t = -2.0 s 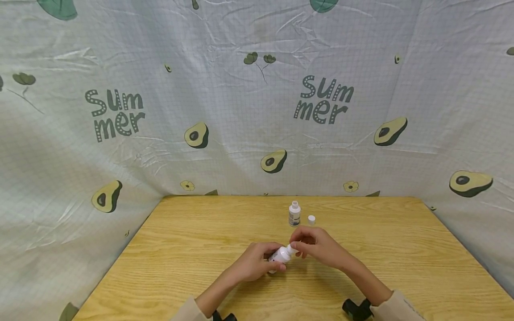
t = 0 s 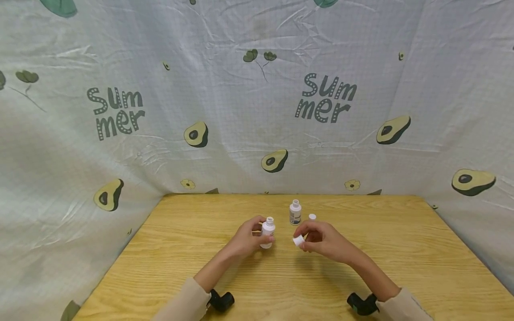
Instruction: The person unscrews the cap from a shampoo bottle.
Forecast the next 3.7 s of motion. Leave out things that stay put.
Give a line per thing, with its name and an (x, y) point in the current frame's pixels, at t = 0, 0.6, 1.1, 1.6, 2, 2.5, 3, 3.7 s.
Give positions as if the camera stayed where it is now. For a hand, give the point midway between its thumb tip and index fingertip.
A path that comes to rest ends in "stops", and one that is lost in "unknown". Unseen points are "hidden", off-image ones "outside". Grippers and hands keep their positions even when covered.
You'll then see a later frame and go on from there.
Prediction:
small white shampoo bottle: (267, 234) (255, 211) stops
white screw cap: (299, 241) (298, 242) (297, 243) (296, 244) (296, 245) (296, 241) (283, 222) (270, 215)
left hand: (269, 231) (257, 209) (254, 208) (253, 209) (253, 209) (250, 211) (242, 211) (237, 214)

